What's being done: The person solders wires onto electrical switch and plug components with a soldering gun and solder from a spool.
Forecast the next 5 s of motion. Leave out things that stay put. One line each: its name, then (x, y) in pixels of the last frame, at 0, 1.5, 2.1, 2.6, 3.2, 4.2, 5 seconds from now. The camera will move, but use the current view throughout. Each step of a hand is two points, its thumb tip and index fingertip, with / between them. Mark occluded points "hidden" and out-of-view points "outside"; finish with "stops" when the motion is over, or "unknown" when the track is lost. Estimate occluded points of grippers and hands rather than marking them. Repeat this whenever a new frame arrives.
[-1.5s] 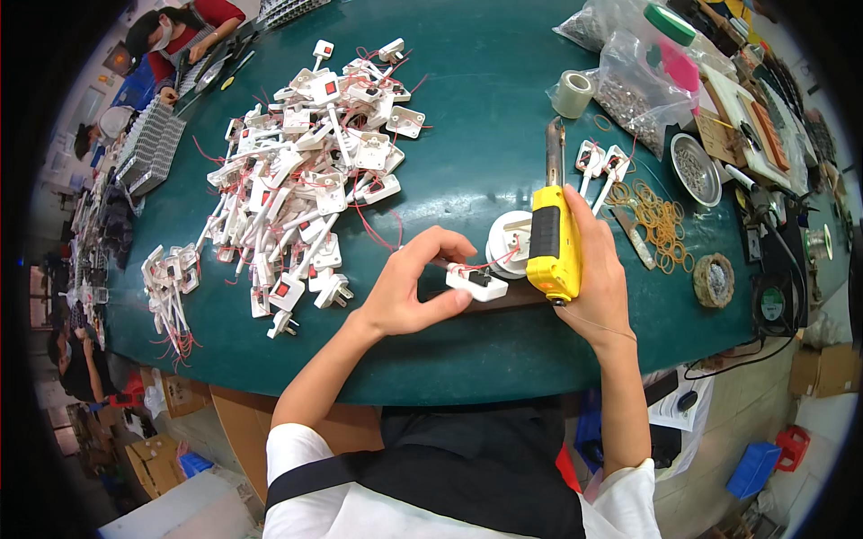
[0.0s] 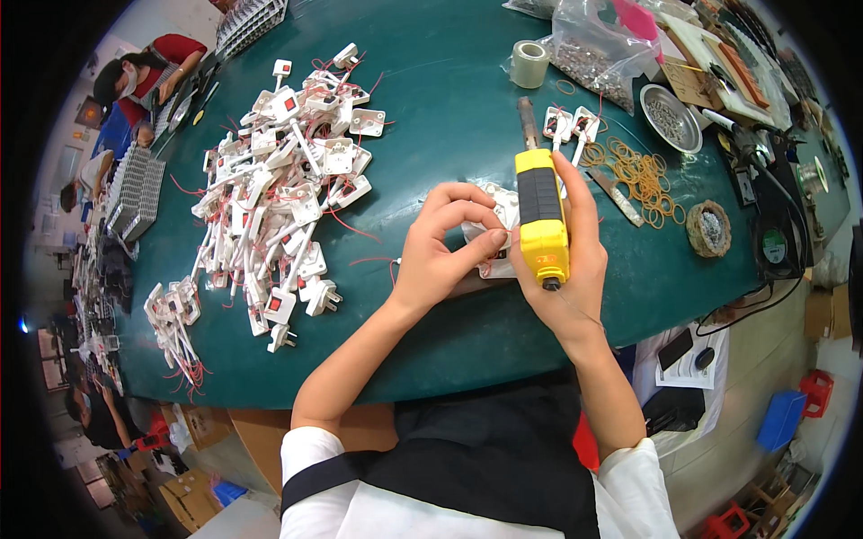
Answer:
yellow soldering gun: (541, 209) (550, 180) (519, 217) (530, 192) (622, 247) (615, 229) (646, 296)
white switch assembly with red wires: (494, 256) (480, 212) (481, 230) (491, 210) (495, 216) stops
left hand: (497, 240)/(493, 228) (440, 222)/(436, 217) (472, 242)/(465, 236) (488, 237)/(483, 233) (490, 229)/(479, 227) (475, 227)/(474, 219) (483, 230)/(482, 227)
right hand: (522, 229)/(563, 157) (518, 206)/(568, 136) (498, 238)/(537, 169) (513, 219)/(562, 149) (580, 264)/(633, 199) (606, 248)/(590, 194) (622, 320)/(606, 257)

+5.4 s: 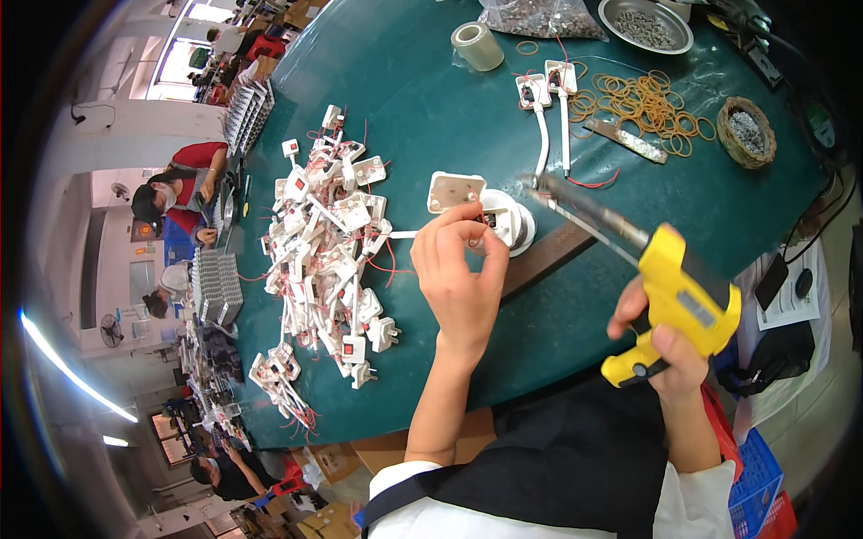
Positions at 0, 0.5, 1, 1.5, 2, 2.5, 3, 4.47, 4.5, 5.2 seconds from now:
yellow soldering gun: (685, 296) (608, 173) (607, 197) (684, 284) (669, 314) (683, 309) (690, 309) (781, 198) (774, 186) (745, 182)
white switch assembly with red wires: (494, 220) (482, 229) (483, 227) (493, 230) (501, 231) (500, 229) (487, 221) (495, 223) (495, 224) (517, 176)
left hand: (481, 234)/(474, 231) (464, 238)/(451, 234) (485, 239)/(477, 240) (482, 237)/(476, 239) (487, 235)/(481, 237) (494, 235)/(485, 239) (498, 234)/(488, 234) (494, 235)/(484, 239) (495, 235)/(487, 238) (454, 218)/(454, 191)
right hand: (663, 328)/(637, 261) (603, 208)/(561, 152) (591, 242)/(545, 202) (654, 322)/(643, 222) (633, 351)/(635, 257) (641, 348)/(660, 240) (647, 348)/(673, 233) (749, 230)/(759, 170) (752, 219)/(752, 168) (749, 216)/(734, 188)

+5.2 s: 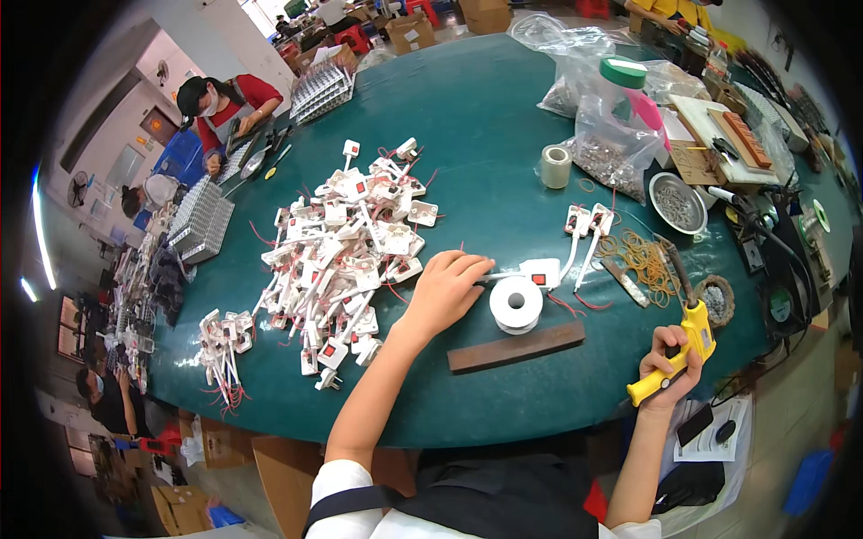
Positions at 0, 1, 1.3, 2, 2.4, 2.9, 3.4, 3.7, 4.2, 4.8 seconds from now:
yellow soldering gun: (697, 331) (693, 327) (694, 324) (696, 329) (691, 335) (595, 368) (622, 337) (623, 330) (585, 385) (627, 401)
white switch assembly with red wires: (538, 275) (212, 340) (212, 323) (271, 231) (464, 309) (539, 327) (523, 333) (523, 337) (507, 354) (513, 376)
left hand: (475, 285)/(487, 264) (210, 353)/(208, 352) (218, 320)/(210, 316) (270, 236)/(267, 227) (448, 290)/(455, 295) (521, 310)/(529, 314) (501, 350)/(500, 309) (495, 344)/(493, 319) (490, 348)/(488, 340) (497, 386)/(497, 375)
right hand: (693, 354)/(688, 334) (694, 345)/(688, 322) (690, 345)/(687, 328) (691, 350)/(688, 329) (678, 360)/(680, 326) (546, 381)/(623, 326) (571, 367)/(621, 295) (574, 362)/(613, 301) (537, 404)/(614, 341) (590, 424)/(622, 359)

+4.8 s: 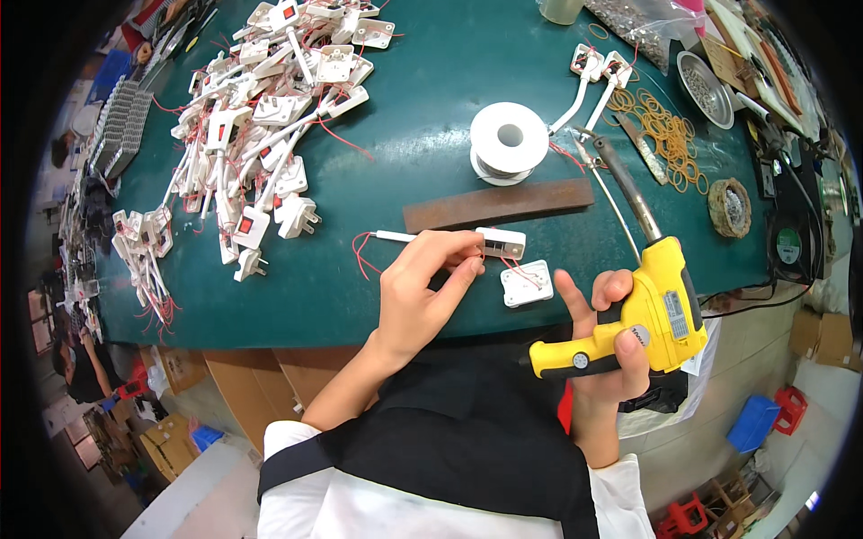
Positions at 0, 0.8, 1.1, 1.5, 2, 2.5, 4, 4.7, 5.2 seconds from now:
yellow soldering gun: (661, 307) (654, 269) (649, 255) (663, 300) (699, 309) (685, 304) (694, 315) (759, 302) (718, 300)
left hand: (477, 259)/(479, 243) (492, 261)/(487, 254) (498, 267)/(492, 258) (502, 266)/(489, 267) (498, 259)/(488, 258) (501, 261)/(488, 262) (504, 262)/(496, 259) (506, 260)/(497, 260) unknown
right hand: (616, 333)/(651, 247) (621, 318)/(645, 208) (617, 305)/(636, 195) (628, 344)/(669, 223) (664, 354)/(680, 245) (652, 350)/(664, 250) (661, 362)/(672, 252) (723, 335)/(756, 232) (716, 312)/(744, 269)

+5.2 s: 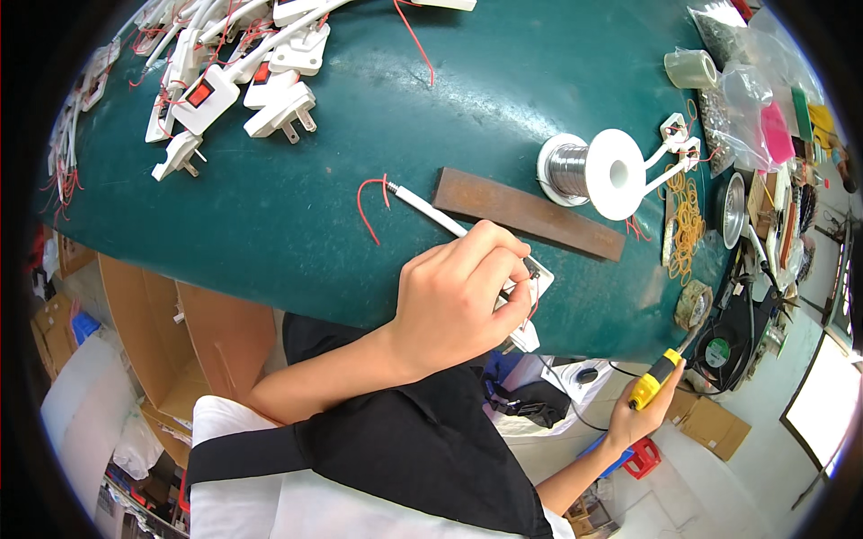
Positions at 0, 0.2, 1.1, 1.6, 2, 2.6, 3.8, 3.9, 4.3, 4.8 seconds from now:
yellow soldering gun: (657, 377) (705, 405) (683, 344) (684, 344) (682, 338) (678, 329) (679, 338) stops
white switch assembly with red wires: (530, 279) (531, 279) (533, 277) (532, 335) hidden hidden hidden hidden hidden hidden
white switch and plug assembly with red wires: hidden hidden hidden hidden hidden hidden (516, 304) (470, 294) (440, 275) (457, 282)
right hand: (648, 384)/(691, 368) (681, 399)/(707, 378) (671, 371)/(684, 337) (674, 358)/(678, 331) (668, 353)/(681, 317) (662, 343)/(667, 319) (663, 358)/(669, 329) (665, 358)/(671, 328) stops

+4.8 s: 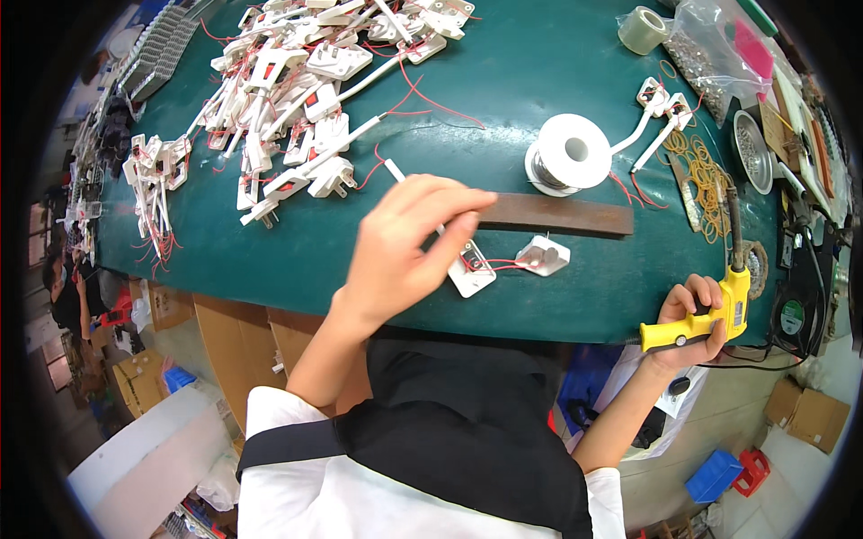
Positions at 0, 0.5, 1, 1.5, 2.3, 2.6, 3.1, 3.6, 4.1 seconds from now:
white switch and plug assembly with red wires: (468, 269) (471, 267) (472, 268) (471, 269) (545, 285) (556, 292) (569, 293) (558, 295) (563, 303)
left hand: (471, 226)/(493, 199) (462, 275)/(458, 264) (458, 260)/(455, 251) (449, 258)/(458, 245) (480, 272)/(500, 260) (491, 275)/(512, 267) (511, 279)/(535, 270) (490, 276)/(515, 270) (498, 276)/(520, 266)

